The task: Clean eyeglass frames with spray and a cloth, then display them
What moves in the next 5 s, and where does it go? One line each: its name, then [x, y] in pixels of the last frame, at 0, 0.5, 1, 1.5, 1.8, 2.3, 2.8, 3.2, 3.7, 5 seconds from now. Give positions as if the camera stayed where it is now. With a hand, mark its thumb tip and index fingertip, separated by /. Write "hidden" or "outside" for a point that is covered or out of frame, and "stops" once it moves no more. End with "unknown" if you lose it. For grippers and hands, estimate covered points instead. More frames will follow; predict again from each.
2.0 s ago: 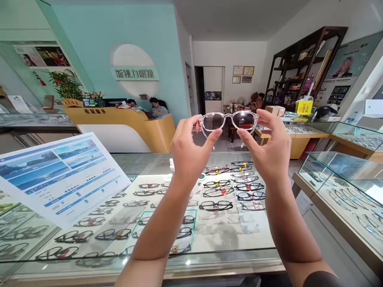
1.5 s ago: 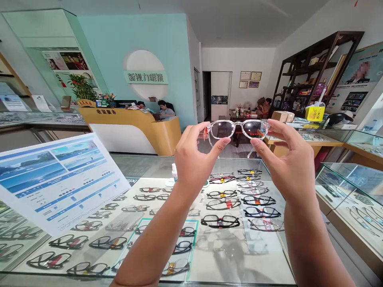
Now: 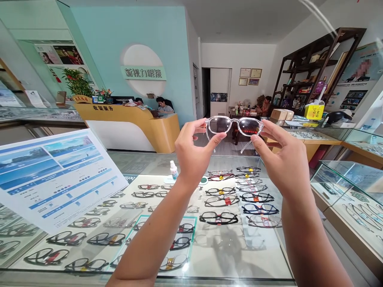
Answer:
clear-framed eyeglasses: [235, 125] [236, 127] [235, 129] [236, 128] [232, 126] [232, 125] [231, 125] [234, 125] [233, 126] [222, 124]
left hand: [226, 133]/[209, 122] [230, 135]/[210, 125] [230, 136]/[211, 126] [230, 139]/[212, 124] [226, 135]/[208, 121] [225, 135]/[210, 122] [224, 134]/[207, 119] [227, 136]/[208, 118] [226, 135]/[206, 117] [216, 130]/[202, 118]
right hand: [253, 137]/[259, 121] [250, 139]/[254, 124] [250, 139]/[252, 125] [249, 140]/[250, 126] [249, 138]/[254, 122] [253, 137]/[255, 117] [249, 140]/[256, 115] [251, 139]/[257, 114] [256, 140]/[255, 116] [252, 143]/[245, 119]

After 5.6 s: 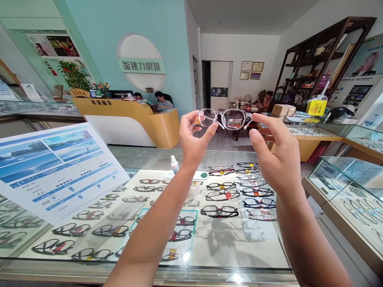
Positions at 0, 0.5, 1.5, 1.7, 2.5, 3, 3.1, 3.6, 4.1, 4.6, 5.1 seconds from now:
clear-framed eyeglasses: [223, 118] [231, 123] [225, 120] [226, 122] [232, 126] [233, 128] [236, 132] [238, 138] [237, 139] [235, 134] [233, 139]
left hand: [216, 125]/[201, 113] [232, 133]/[200, 118] [219, 129]/[199, 111] [220, 133]/[199, 113] [227, 137]/[206, 116] [230, 135]/[211, 116] [233, 139]/[216, 117] [237, 145]/[226, 119] [237, 146]/[225, 117] [240, 138]/[239, 145] [232, 141]/[230, 145]
right hand: [253, 132]/[248, 116] [258, 121]/[253, 122] [259, 121]/[254, 120] [257, 121]/[255, 119] [263, 121]/[251, 120] [256, 125]/[248, 122] [249, 130]/[244, 127] [241, 137]/[238, 142] [238, 137]/[235, 145] [238, 136]/[235, 139] [236, 142]/[234, 147]

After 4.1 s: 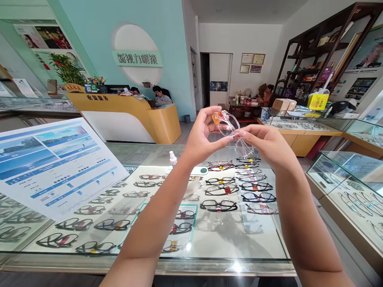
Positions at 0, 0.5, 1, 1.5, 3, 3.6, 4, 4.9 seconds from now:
clear-framed eyeglasses: [235, 133] [233, 129] [232, 134] [231, 165] hidden [220, 163] stops
dark red eyeglasses with yellow tag: [221, 166] [221, 166] [221, 166] hidden [227, 164] [232, 130] [233, 126] [224, 123]
left hand: [235, 141]/[223, 111] [239, 133]/[237, 140] [230, 136]/[228, 140] [222, 169]/[222, 171] [221, 165]/[222, 167] [231, 131]/[228, 133] [234, 131]/[230, 132] [219, 131]/[215, 132]
right hand: [236, 132]/[234, 140] [237, 130]/[234, 133] [235, 137]/[233, 142] [238, 135]/[241, 147] [233, 137]/[237, 150] [237, 135]/[238, 144] [235, 134]/[236, 141] [258, 121]/[257, 121]

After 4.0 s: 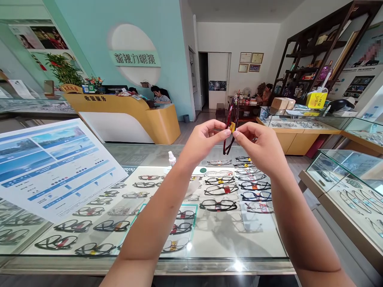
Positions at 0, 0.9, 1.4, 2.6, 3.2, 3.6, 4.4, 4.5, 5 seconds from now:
dark red eyeglasses with yellow tag: [230, 125] [222, 123] [234, 127] [214, 112] [232, 153] [235, 160] [229, 161] [227, 162] [218, 171]
small white spray bottle: [172, 159] [172, 159] [172, 159] [172, 159] [172, 159] [171, 161] [195, 171] [194, 172] [201, 174]
left hand: [232, 131]/[228, 131] [217, 131]/[213, 132] [234, 136]/[227, 137] [216, 117]/[208, 120] [235, 160]/[229, 160] [177, 157]/[163, 148] [190, 151]/[200, 171] [188, 151]/[197, 176] [205, 160]/[208, 174]
right hand: [234, 134]/[235, 140] [256, 120]/[255, 120] [234, 129]/[235, 134] [243, 136]/[246, 142] [226, 167]/[224, 161] [231, 169]/[229, 165] [224, 175]/[221, 170] [223, 177]/[220, 172] [220, 182]/[215, 185]

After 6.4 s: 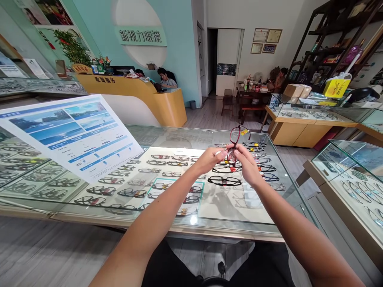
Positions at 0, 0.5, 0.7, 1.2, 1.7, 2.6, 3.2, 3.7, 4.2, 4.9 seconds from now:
dark red eyeglasses with yellow tag: [234, 144] [234, 145] [233, 145] [234, 144] [233, 145] [233, 145] [228, 150] [224, 152] [225, 155] [227, 155]
small white spray bottle: [218, 155] [183, 141] stops
beige cleaning cloth: [196, 167] [196, 167] [196, 167] [196, 167] [198, 164] [194, 158] [213, 144] [220, 143] [223, 149] [223, 151]
left hand: [228, 151]/[221, 161] [188, 144]/[185, 141] [187, 145]/[184, 142] [205, 144]/[200, 146] [201, 164]/[199, 162] [192, 152]/[190, 153] [205, 136]/[206, 135] [217, 150]/[218, 134] [227, 150]/[224, 149] [227, 154]/[223, 150]
right hand: [233, 150]/[227, 150] [234, 150]/[228, 149] [234, 150]/[227, 149] [234, 149]/[228, 149] [233, 150]/[228, 149] [233, 151]/[226, 150] [228, 155]/[222, 157] [225, 158]/[218, 162] [224, 159]/[220, 170] [228, 155]/[223, 167]

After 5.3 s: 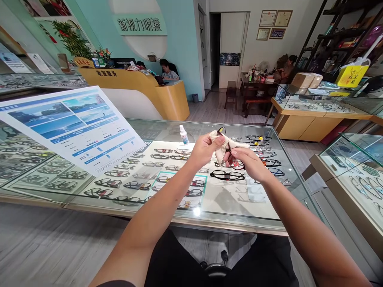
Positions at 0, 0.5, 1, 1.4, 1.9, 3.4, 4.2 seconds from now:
left hand: [226, 137]/[223, 145] [232, 145]/[225, 144] [229, 148]/[225, 144] [231, 143]/[226, 144] [229, 144]/[225, 144] [224, 135]/[225, 145] [226, 143]/[225, 144]

